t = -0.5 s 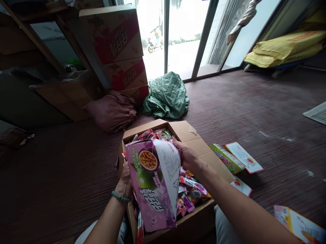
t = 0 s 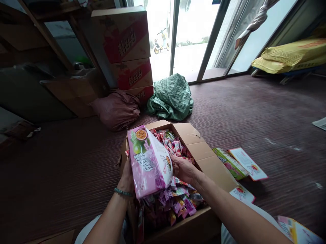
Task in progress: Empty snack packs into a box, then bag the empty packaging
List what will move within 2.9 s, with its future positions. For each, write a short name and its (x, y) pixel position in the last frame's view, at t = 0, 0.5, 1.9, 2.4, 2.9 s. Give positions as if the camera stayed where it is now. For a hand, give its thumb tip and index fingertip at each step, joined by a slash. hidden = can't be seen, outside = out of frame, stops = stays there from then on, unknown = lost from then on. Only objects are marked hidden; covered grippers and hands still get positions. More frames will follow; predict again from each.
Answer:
purple snack display box: (149, 161) (158, 156) (172, 138) (154, 133) (105, 149)
pile of small snack packets: (173, 193) (173, 193) (173, 193) (173, 193) (161, 180)
left hand: (139, 151)/(144, 150) (140, 151)/(144, 151) (153, 150)/(155, 152) (128, 147)/(126, 145) (85, 150)/(82, 150)

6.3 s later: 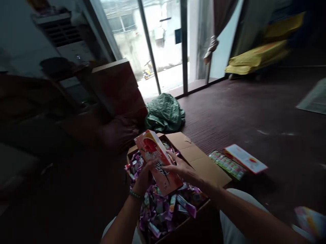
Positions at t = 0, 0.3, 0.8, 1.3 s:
red snack display box: (158, 161) (152, 178) (156, 180) (154, 178)
left hand: (157, 161)/(161, 156) (150, 174)/(149, 162) (147, 170)/(144, 162) (159, 180)/(153, 163)
right hand: (165, 168)/(164, 151) (154, 178)/(154, 162) (165, 183)/(168, 182) (161, 179)/(164, 180)

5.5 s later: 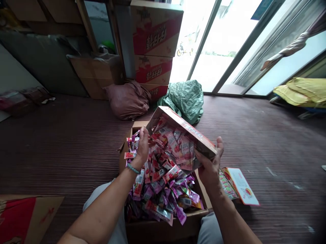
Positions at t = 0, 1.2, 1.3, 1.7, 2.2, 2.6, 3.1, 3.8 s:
red snack display box: (179, 138) (188, 143) (174, 131) (126, 107) (123, 101) (101, 104) (84, 105) (118, 109)
pile of small snack packets: (160, 183) (160, 183) (160, 183) (155, 175) (159, 170) (148, 171) (146, 170) (149, 174)
left hand: (145, 127)/(145, 125) (154, 134)/(153, 122) (143, 127)/(142, 119) (100, 124)/(112, 121) (100, 123)/(112, 121) (78, 128)/(92, 125) (61, 132)/(78, 127) (95, 126)/(107, 125)
right hand: (194, 152)/(216, 138) (242, 152)/(224, 131) (234, 149)/(217, 131) (142, 172)/(147, 158) (143, 201)/(144, 191) (134, 207)/(143, 191) (128, 157)/(131, 146) (150, 171)/(155, 156)

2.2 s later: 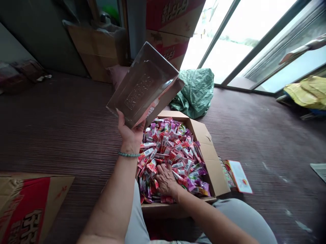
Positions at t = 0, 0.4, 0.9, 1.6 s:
red snack display box: (144, 87) (120, 88) (101, 88) (137, 95)
pile of small snack packets: (171, 161) (166, 162) (163, 161) (166, 164)
left hand: (119, 110)/(130, 108) (95, 114)/(109, 111) (77, 118)/(94, 113) (113, 113)/(125, 112)
right hand: (155, 187)/(155, 179) (152, 194)/(158, 180) (139, 146)/(141, 135) (163, 162)/(166, 147)

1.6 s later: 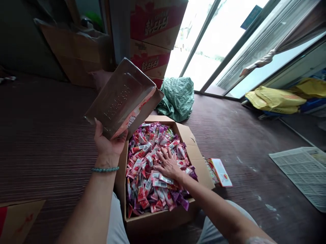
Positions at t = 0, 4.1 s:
pile of small snack packets: (155, 169) (162, 176)
left hand: (97, 119)/(110, 118) (172, 149)/(167, 140)
right hand: (153, 167)/(156, 152) (181, 166)/(174, 148)

